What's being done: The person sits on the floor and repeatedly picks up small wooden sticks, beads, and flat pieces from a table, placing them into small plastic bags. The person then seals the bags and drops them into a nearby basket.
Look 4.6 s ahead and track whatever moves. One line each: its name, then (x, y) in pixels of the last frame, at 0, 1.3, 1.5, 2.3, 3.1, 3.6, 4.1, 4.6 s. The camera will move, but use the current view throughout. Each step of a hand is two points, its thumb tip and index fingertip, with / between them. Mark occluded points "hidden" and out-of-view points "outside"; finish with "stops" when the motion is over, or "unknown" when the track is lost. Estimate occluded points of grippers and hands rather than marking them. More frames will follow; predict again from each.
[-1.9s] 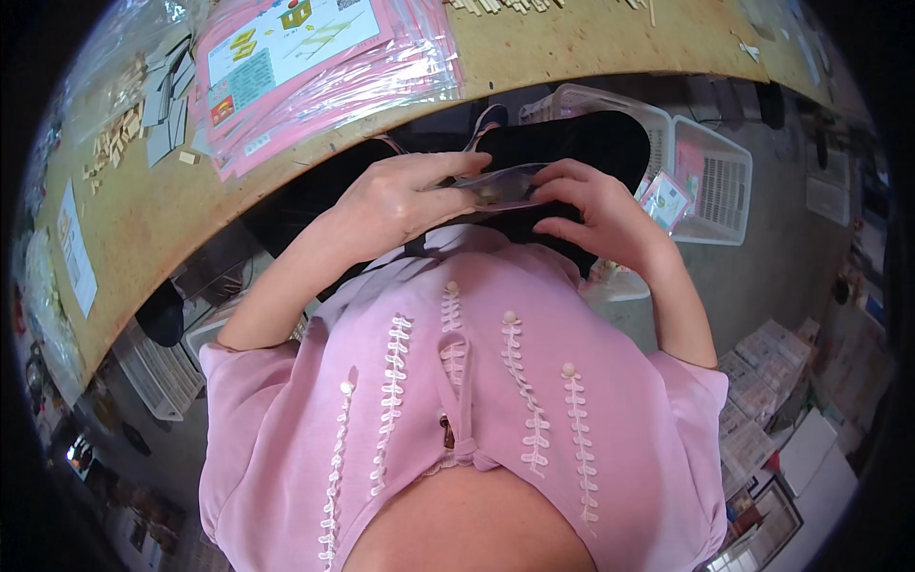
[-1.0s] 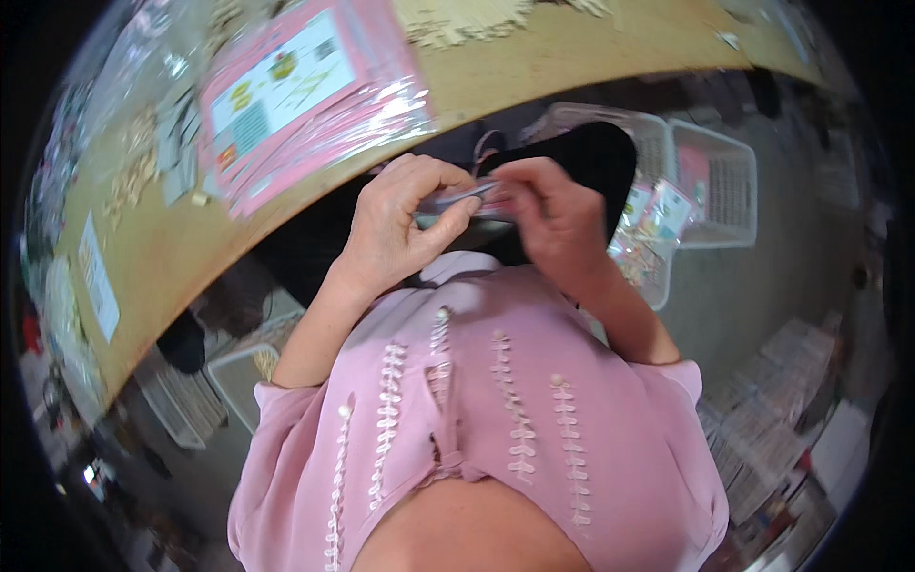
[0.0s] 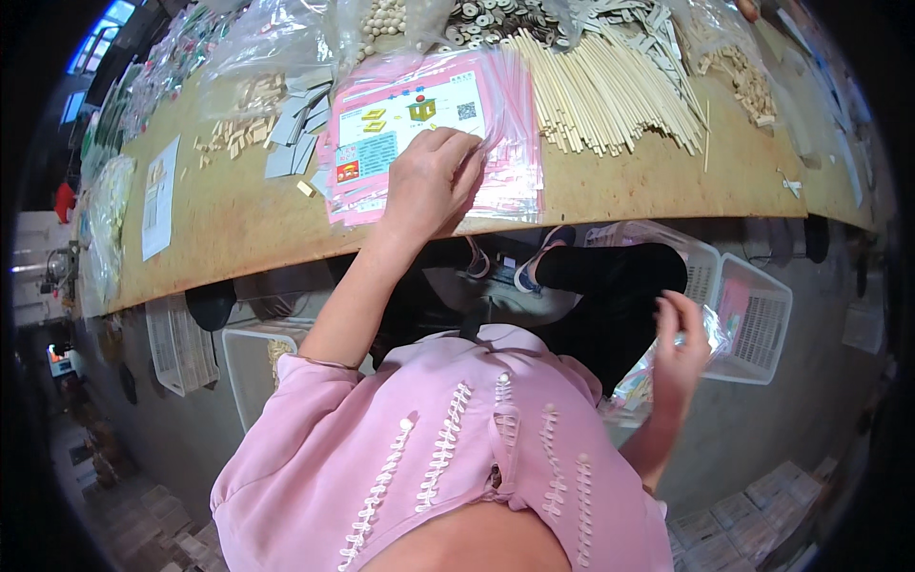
pink zip bag with printed card: (412, 126) (473, 281) (513, 261) (491, 289) (443, 282) (415, 278) (446, 287) (448, 289)
bunch of small wooden blocks: hidden hidden hidden (239, 148) (251, 157) (432, 269) (460, 295) (461, 296)
left hand: (480, 163)/(473, 144) (491, 286)/(495, 289) (487, 265)/(491, 261) (258, 144)/(241, 152) (262, 160)/(246, 158) (347, 217)/(343, 182) (277, 176)/(277, 167) (303, 164)/(280, 159)
right hand: (666, 307)/(667, 294) (523, 330)/(523, 347) (529, 316)/(527, 313) (540, 296)/(533, 293) (501, 289)/(494, 281) (476, 285)/(474, 284) (498, 301)/(497, 297) (499, 301)/(497, 295)

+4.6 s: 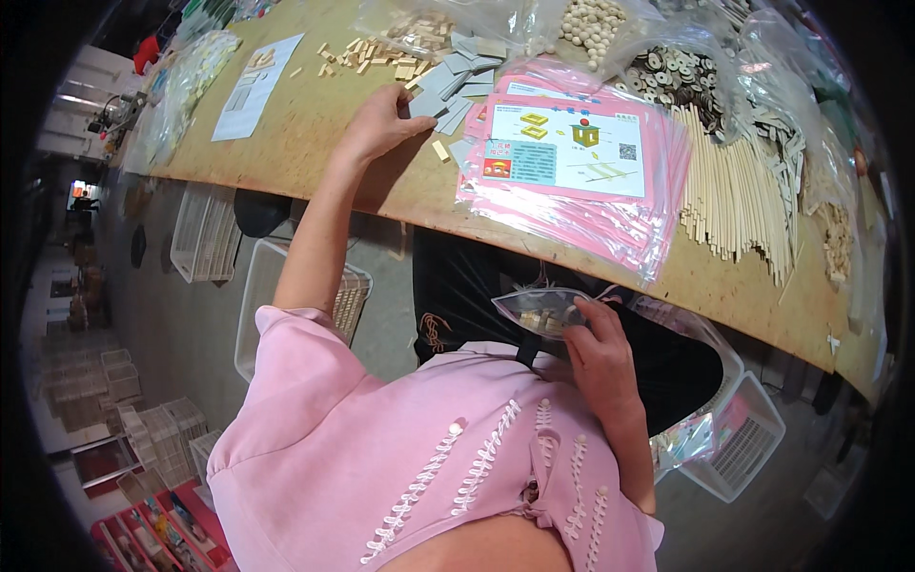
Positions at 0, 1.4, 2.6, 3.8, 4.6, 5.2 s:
pink zip bag with printed card: (542, 312) (567, 322) (587, 311) (624, 303) (625, 323) (646, 311)
small wooden block: (440, 150) (420, 150) hidden hidden hidden hidden
long thin wooden stick: hidden hidden hidden hidden (701, 179) (657, 298)
left hand: (432, 123)/(407, 106) (418, 154)/(424, 142) (583, 77)/(593, 65) (663, 228)/(675, 223) (698, 178)/(703, 181) (646, 304)/(672, 282)
right hand: (571, 338)/(572, 333) (587, 351)/(589, 349) (604, 348)/(610, 341) (636, 347)/(641, 338) (635, 367)/(640, 362) (651, 351)/(656, 348)

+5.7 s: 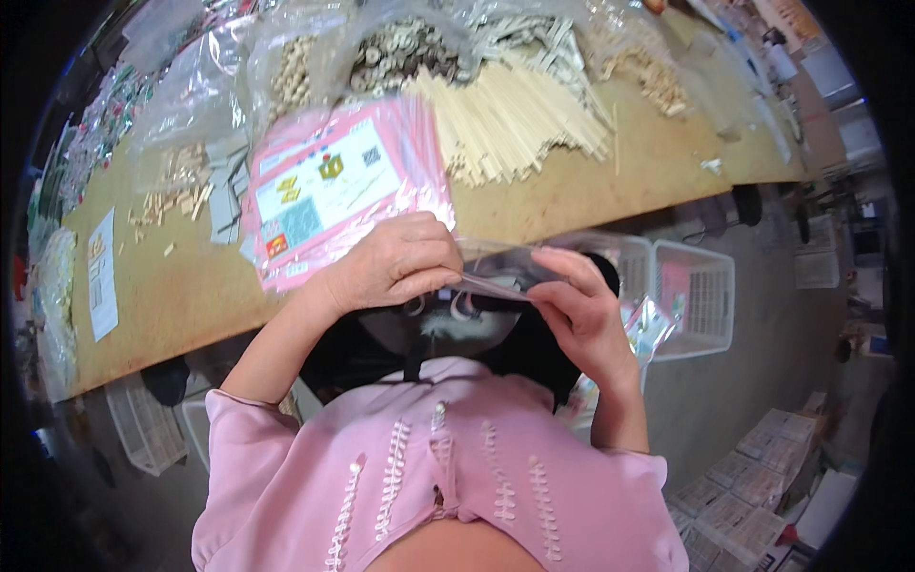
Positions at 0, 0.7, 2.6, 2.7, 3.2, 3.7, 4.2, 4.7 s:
pink zip bag with printed card: (497, 275) (549, 259) (557, 236) (558, 242) (547, 250) (541, 256) (548, 261) (549, 270)
flat grey strip: hidden (567, 47) (573, 221) (568, 245) (545, 248) hidden hidden hidden
left hand: (457, 279)/(450, 271) (510, 287)/(502, 279) (505, 258)/(501, 249) (505, 258)/(506, 248) (508, 273)/(507, 263) (496, 278)/(504, 268) (501, 285)/(507, 273) (499, 292)/(499, 286)
right hand: (540, 298)/(541, 290) (558, 51)/(567, 53) (609, 235)/(608, 226) (605, 249)/(604, 239) (574, 256)/(571, 245) (565, 259)/(562, 246) (620, 170)/(619, 162) (651, 85)/(671, 84)

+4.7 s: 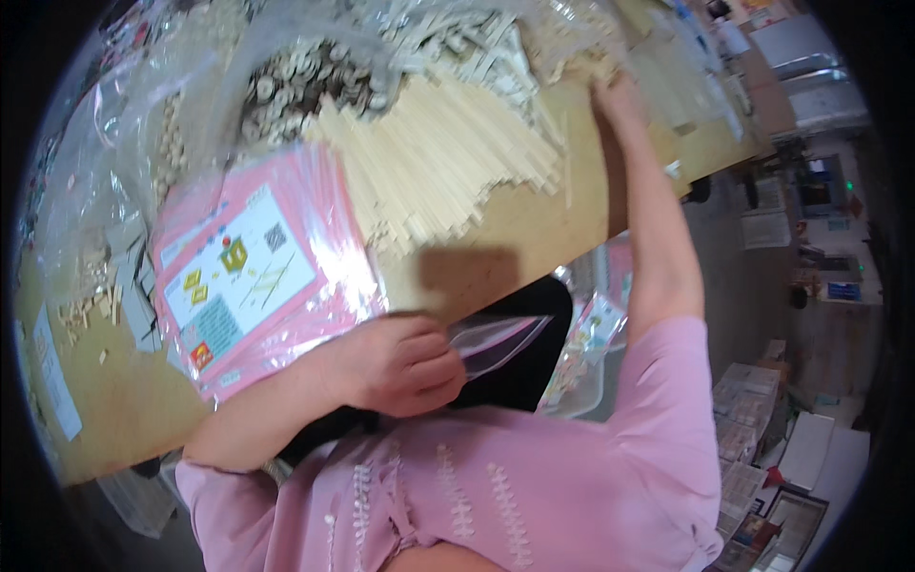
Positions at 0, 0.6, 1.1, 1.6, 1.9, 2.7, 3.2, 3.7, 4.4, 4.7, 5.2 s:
pink zip bag with printed card: (495, 343) (492, 351) (474, 412) (469, 414) (468, 395) (487, 397) (493, 394) (493, 363) (415, 354) (406, 352) (428, 373)
handful of short wooden blocks: hidden hidden hidden hidden (622, 138) (638, 162) (595, 133) (608, 247) (476, 384) (459, 375) (432, 390)
left hand: (444, 374)/(443, 373) (439, 388)/(448, 382) (452, 449)/(458, 445) (460, 468)/(468, 465) (443, 438)/(451, 435) (444, 430)/(442, 428) (448, 428)/(451, 425) (454, 392)/(462, 384) (432, 402)/(436, 391) (432, 404)/(439, 387) (409, 408)/(407, 401)
right hand: (595, 77)/(617, 72) (597, 128)/(595, 101) unknown

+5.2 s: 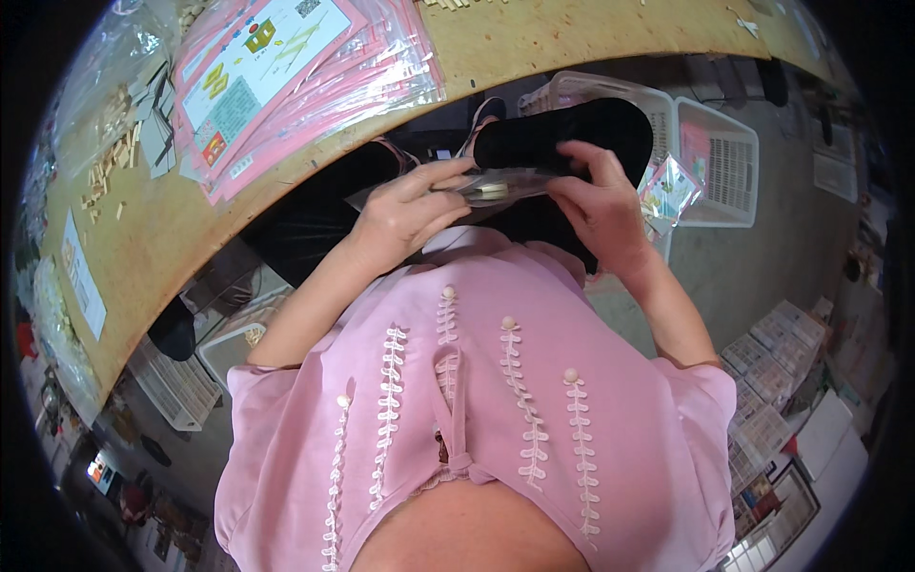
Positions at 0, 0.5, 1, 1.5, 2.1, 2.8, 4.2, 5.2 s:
pink zip bag with printed card: (486, 189) (458, 183) (483, 183) (625, 193) (670, 187) (670, 187) hidden hidden
pink zip bag with printed card: (262, 61) (262, 61) (262, 61) (262, 61) (251, 76) (358, 205) (420, 197) (434, 190)
left hand: (461, 209)/(459, 199) (383, 196)/(386, 181) (498, 191)/(498, 159) (542, 206)/(522, 197) (328, 71)/(321, 66) (396, 237)/(403, 216) (344, 209)/(342, 204) (110, 213)/(107, 208)
right hand: (561, 192)/(554, 176) (544, 168)/(537, 157) (528, 172)/(520, 162) (715, 196)/(711, 186) (629, 176)/(619, 174) (443, 206)/(442, 214) (474, 184)/(471, 185) (490, 174)/(486, 171)

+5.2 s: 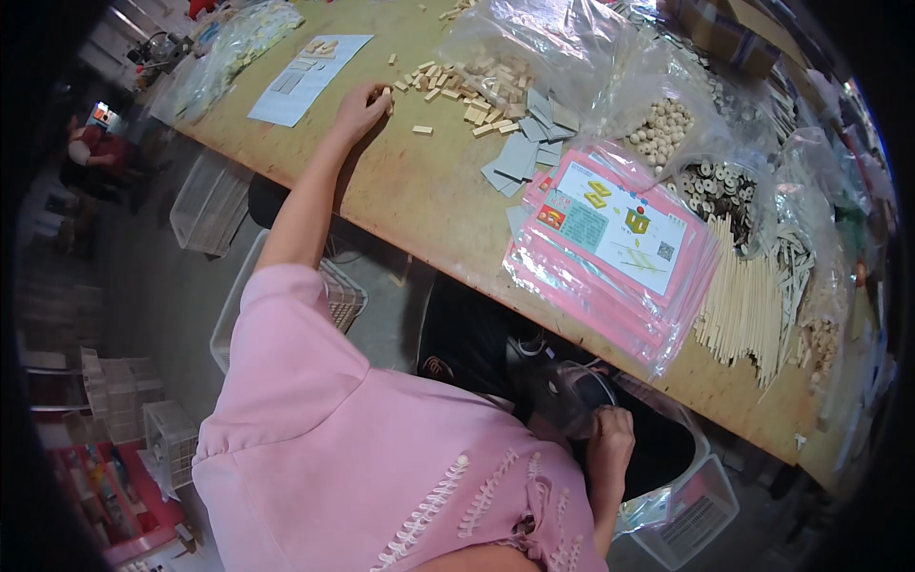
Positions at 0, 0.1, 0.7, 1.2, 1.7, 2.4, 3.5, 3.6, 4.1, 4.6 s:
pink zip bag with printed card: (569, 395) (574, 395) (577, 400) (578, 394) (570, 375) (565, 383) (557, 384) stops
bunch of small wooden blocks: (386, 94) (386, 121) (403, 178) (415, 157) (517, 270) (556, 377) (550, 386) stops
flat grey card pieces: hidden hidden hidden hidden hidden (512, 149) (489, 144) (491, 147) (487, 158) (495, 158)
left hand: (387, 95)/(387, 86) (386, 120)/(391, 110) (425, 194)/(392, 158) (420, 157)/(406, 146) (517, 285)/(520, 270) (522, 163)/(487, 136) (468, 142)/(478, 140) (473, 149)/(478, 146) (470, 154)/(464, 150) (483, 181)/(470, 153)
right hand: (599, 417)/(599, 414) (600, 414)/(599, 413) (602, 416)/(604, 413) (598, 410)/(598, 407) (586, 403)/(584, 395) (577, 412)/(578, 409) stops

